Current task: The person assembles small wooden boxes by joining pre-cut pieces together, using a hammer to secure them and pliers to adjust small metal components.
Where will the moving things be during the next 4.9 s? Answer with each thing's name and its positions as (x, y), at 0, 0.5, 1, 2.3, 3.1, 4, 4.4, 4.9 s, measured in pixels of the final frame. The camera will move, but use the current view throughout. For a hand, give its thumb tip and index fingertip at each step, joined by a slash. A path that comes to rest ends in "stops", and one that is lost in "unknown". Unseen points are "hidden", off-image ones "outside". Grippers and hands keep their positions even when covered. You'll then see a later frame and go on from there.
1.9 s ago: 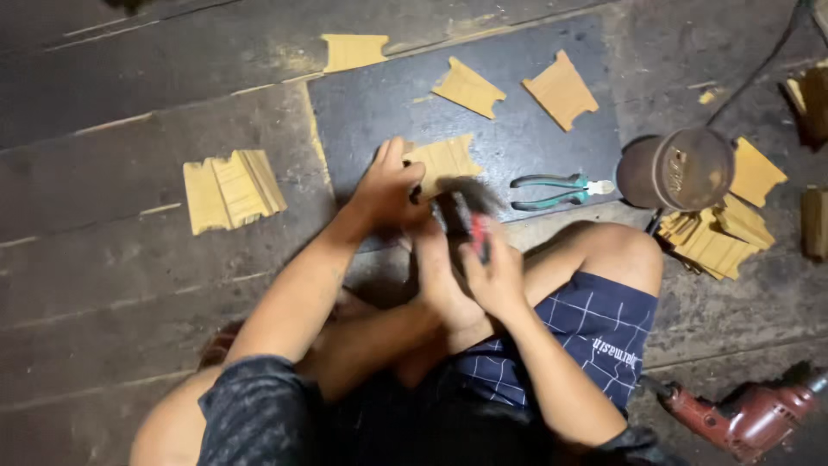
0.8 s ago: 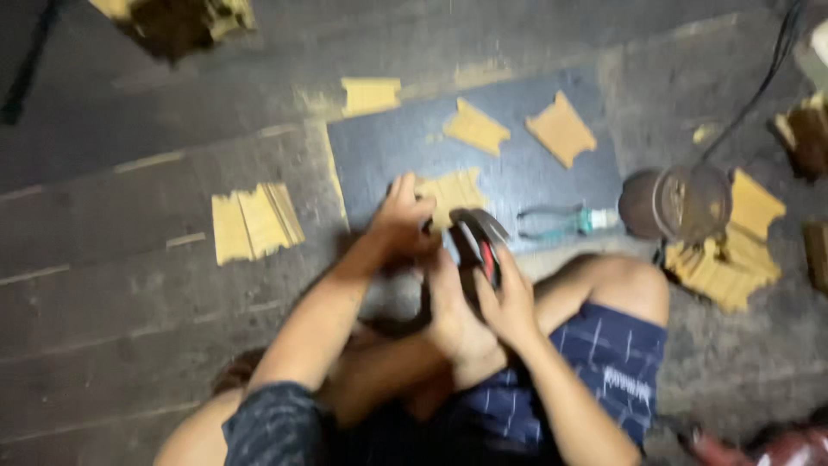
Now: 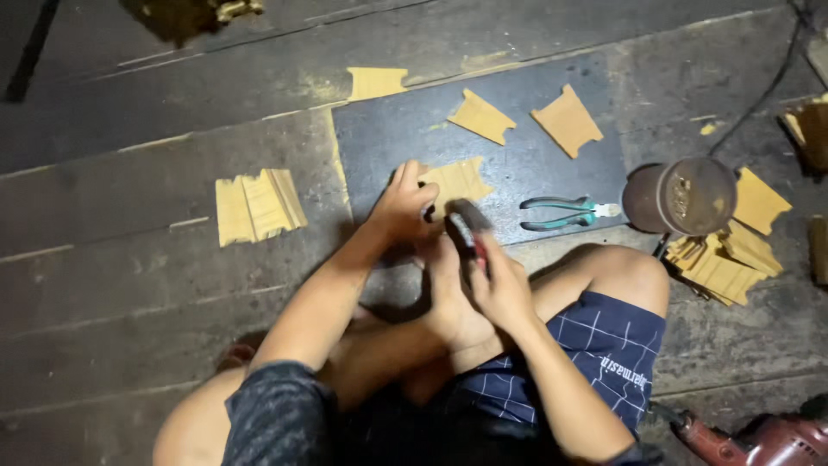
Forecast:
claw hammer with red and black handle: (475, 242) (479, 248) (698, 333) hidden hidden hidden hidden hidden
small wooden box: (453, 185) (450, 179) (441, 185) (434, 200) (441, 218) (447, 218) stops
left hand: (448, 216)/(426, 203) (437, 214)/(432, 183) (400, 173)/(445, 137) (442, 229)/(433, 171) (453, 245)/(455, 195) (461, 242)/(458, 213) stops
right hand: (473, 263)/(474, 236) (485, 260)/(486, 232) (675, 347)/(709, 324) (663, 188)/(666, 185) (664, 174)/(665, 166) (671, 182)/(669, 182) (678, 197)/(670, 188) (682, 191)/(691, 186)

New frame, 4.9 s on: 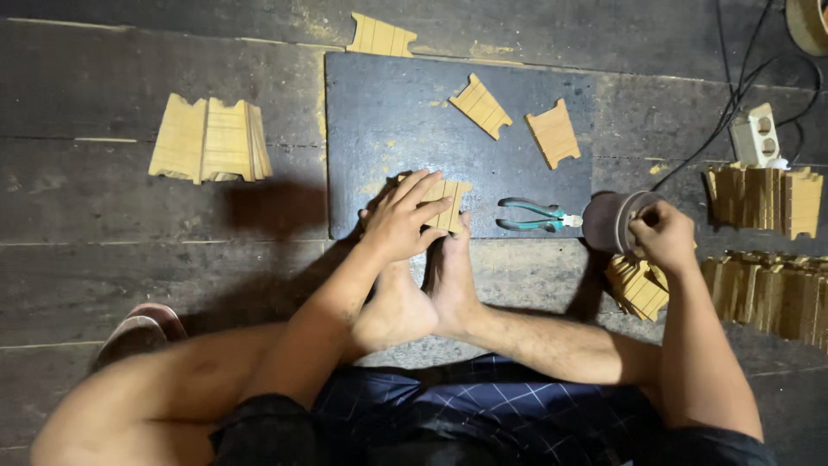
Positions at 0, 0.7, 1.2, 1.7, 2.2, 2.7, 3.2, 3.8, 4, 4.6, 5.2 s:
claw hammer with red and black handle: hidden hidden hidden hidden hidden hidden hidden hidden hidden (574, 356) (554, 311)
small wooden box: (437, 205) (440, 205) (443, 204) (441, 205) (445, 204) (445, 200) (448, 200) (440, 199) (422, 201) (446, 204) (460, 215)
left hand: (445, 230)/(449, 203) (446, 231)/(449, 202) (445, 230)/(451, 203) (442, 227)/(450, 205) (445, 231)/(449, 201) (446, 233)/(439, 194) (450, 232)/(441, 192) (439, 226)/(431, 195) (418, 226)/(409, 196) (446, 234)/(438, 202) (459, 243)/(455, 211)
right hand: (634, 222)/(641, 219) (638, 228)/(645, 214) (619, 220)/(625, 220) (643, 229)/(643, 219) (529, 235)/(536, 229) (445, 223)/(453, 219) (445, 228)/(455, 218) (626, 321)/(641, 299) outside (576, 354)/(562, 359) (438, 281)/(470, 255)

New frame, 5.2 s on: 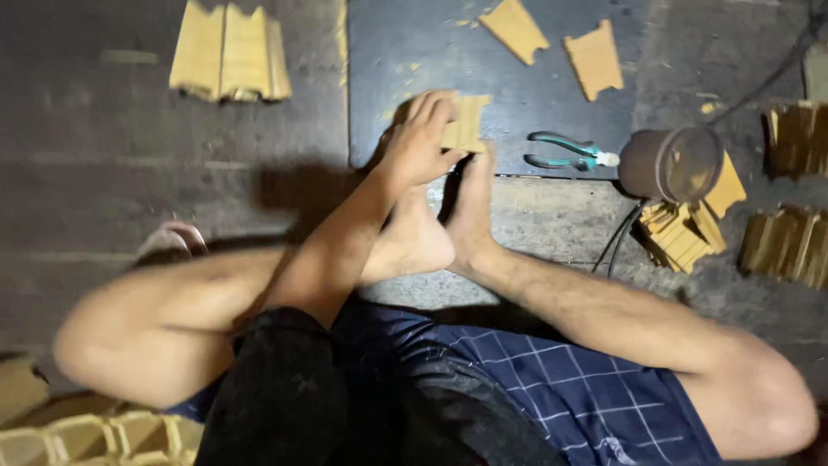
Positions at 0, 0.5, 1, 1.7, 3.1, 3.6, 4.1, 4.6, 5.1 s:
claw hammer with red and black handle: (568, 218) (521, 153) (491, 165) (502, 168) (536, 166) (562, 184) (553, 192) (542, 202) (528, 214)
small wooden box: (461, 124) (450, 116) (446, 110) (450, 106) (447, 118) (474, 138) (559, 270) (511, 248) (127, 352)
left hand: (463, 157)/(454, 120) (452, 148)/(441, 118) (442, 146)/(433, 112) (447, 142)/(436, 111) (455, 149)/(443, 102) (476, 176)/(464, 97) (580, 341)/(529, 187) (511, 324)/(444, 205) (103, 339)/(109, 331)
right hand: (428, 181)/(459, 151) (517, 194)/(528, 167) (486, 196)/(493, 173) (500, 198)/(508, 184) (529, 201)/(541, 157) (544, 209)/(565, 162) (593, 337)/(633, 184) (556, 219)/(546, 161) (411, 241)/(394, 186)

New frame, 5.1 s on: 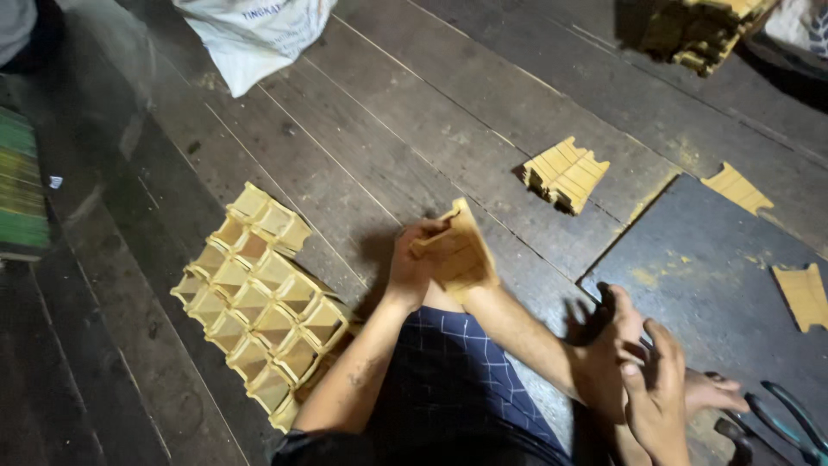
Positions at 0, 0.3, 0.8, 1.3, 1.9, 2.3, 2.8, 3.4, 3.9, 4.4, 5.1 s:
claw hammer with red and black handle: (743, 448) (743, 448) hidden hidden (724, 445) outside outside outside outside outside outside
small wooden box: (455, 252) (464, 241) (415, 220) (303, 239) (316, 248) stops
notched yellow wooden panel: hidden hidden hidden hidden hidden hidden (562, 165) (562, 162) (563, 160) (595, 159) (717, 315)
notched yellow wooden panel: hidden hidden hidden hidden hidden hidden hidden hidden hidden (600, 161) (704, 303)
left hand: (443, 235)/(450, 235) (444, 223)/(446, 233) (392, 214)/(382, 207) (324, 228)/(304, 243) (340, 251)/(313, 243) (463, 177)/(446, 151) (560, 170)/(565, 146) (552, 182)/(567, 144) (555, 180)/(563, 146) (580, 188)/(597, 147) (682, 348)/(713, 278)
right hand: (633, 369)/(649, 327) (630, 372)/(648, 343) (651, 321)/(638, 322) (612, 289)/(613, 301) (708, 446)/(741, 433) outside outside outside outside outside (705, 314)/(772, 278)

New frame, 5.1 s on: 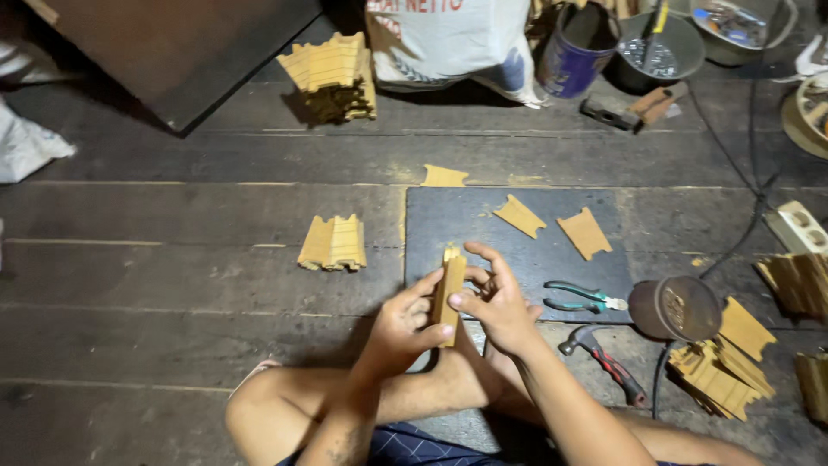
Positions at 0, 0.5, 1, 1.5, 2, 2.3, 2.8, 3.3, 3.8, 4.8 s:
notched yellow wooden panel: (453, 298) (471, 291) (368, 293) (372, 294) stops
notched yellow wooden panel: (446, 291) (324, 269) (338, 275) (364, 292) (419, 279) (464, 318) (489, 331) (492, 328) (498, 318) (516, 354)
grooved yellow wooden panel: (519, 216) (519, 216) (519, 216) (518, 218) (469, 308) (477, 315) (510, 327) (514, 331) (515, 325) (534, 361)
left hand: (457, 334)/(442, 268) (349, 284)/(310, 261) (367, 297)/(341, 275) (350, 269)/(364, 275) (411, 277)/(424, 256) (461, 312)/(464, 269) (487, 373)/(455, 272) (498, 369)/(479, 306) (502, 357)/(494, 308) (510, 378)/(508, 333)
right hand: (449, 301)/(467, 244) (474, 281)/(469, 264) (361, 290)/(374, 280) (516, 228)/(536, 208) (483, 314)/(487, 273) (486, 308)/(488, 291) (506, 355)/(502, 285) (507, 351)/(532, 274) (504, 345)/(536, 268) (524, 386)/(539, 320)

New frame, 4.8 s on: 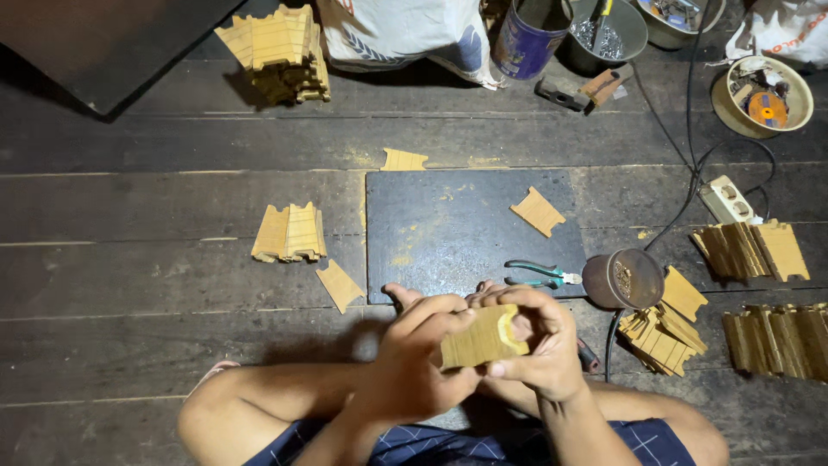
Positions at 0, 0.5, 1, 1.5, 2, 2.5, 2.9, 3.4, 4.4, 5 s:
notched yellow wooden panel: (481, 338) (497, 305) (492, 294) (461, 243) (428, 217) stops
grooved yellow wooden panel: (499, 343) (505, 326) (498, 306) (471, 251) (440, 280) (441, 283) (434, 283) (439, 284) (438, 287) (471, 267)
notched orange-brown wooden panel: (538, 211) (538, 211) (538, 211) (538, 211) (538, 211) (538, 211) (538, 211) (538, 211) (538, 211) (491, 245)
left hand: (477, 361)/(473, 317) (492, 360)/(454, 296) (476, 326)/(466, 289) (432, 234)/(431, 237) (435, 242)/(414, 219) (437, 289)/(434, 278) (353, 292)/(341, 277) (422, 301)/(424, 286) (425, 292)/(429, 288) (483, 272)/(488, 219)
right hand: (491, 368)/(502, 301) (543, 304)/(521, 277) (521, 289)/(508, 275) (492, 253)/(494, 259) (450, 277)/(456, 275) (447, 286)/(451, 285) (451, 285)/(449, 281) (690, 328)/(696, 314) (577, 228)/(584, 208) (504, 269)/(522, 229)

